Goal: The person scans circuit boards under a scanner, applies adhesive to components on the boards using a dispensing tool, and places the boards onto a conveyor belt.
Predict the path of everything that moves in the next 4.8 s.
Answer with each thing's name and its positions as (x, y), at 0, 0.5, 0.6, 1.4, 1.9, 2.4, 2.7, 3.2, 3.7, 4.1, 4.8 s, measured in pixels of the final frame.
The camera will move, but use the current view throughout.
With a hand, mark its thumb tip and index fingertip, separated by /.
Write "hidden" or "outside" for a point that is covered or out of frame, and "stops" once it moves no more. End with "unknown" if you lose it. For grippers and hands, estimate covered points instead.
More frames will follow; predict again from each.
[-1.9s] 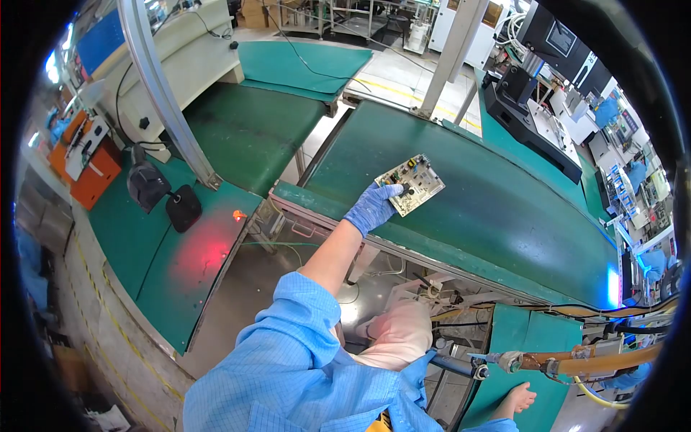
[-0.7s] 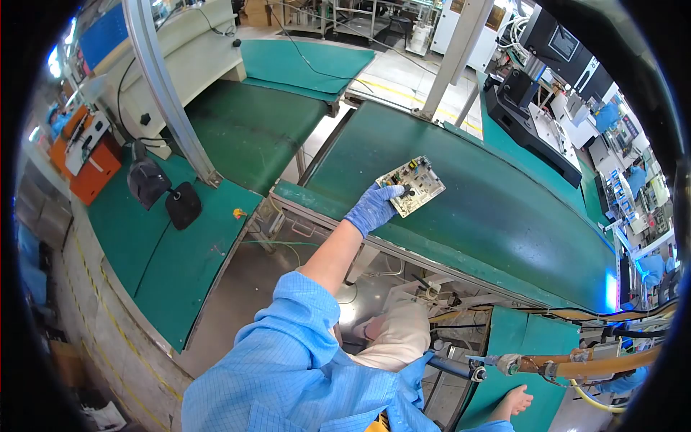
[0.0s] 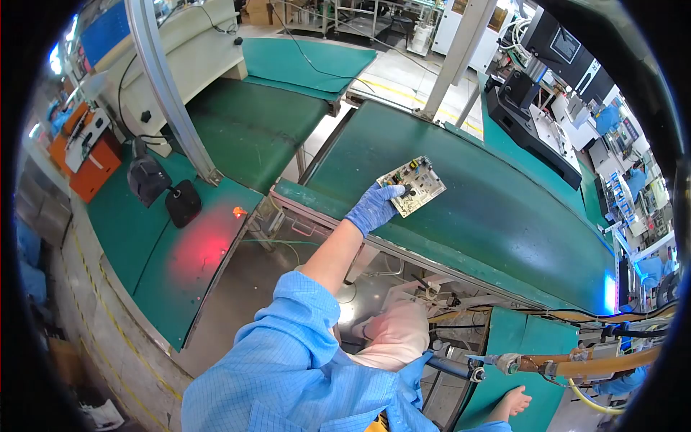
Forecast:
right hand: (525, 388)/(527, 399) (522, 390)/(524, 398) (522, 390)/(525, 399) (524, 391)/(528, 398) (524, 391)/(528, 399) (523, 392)/(523, 396) (509, 399)/(506, 400) outside unknown

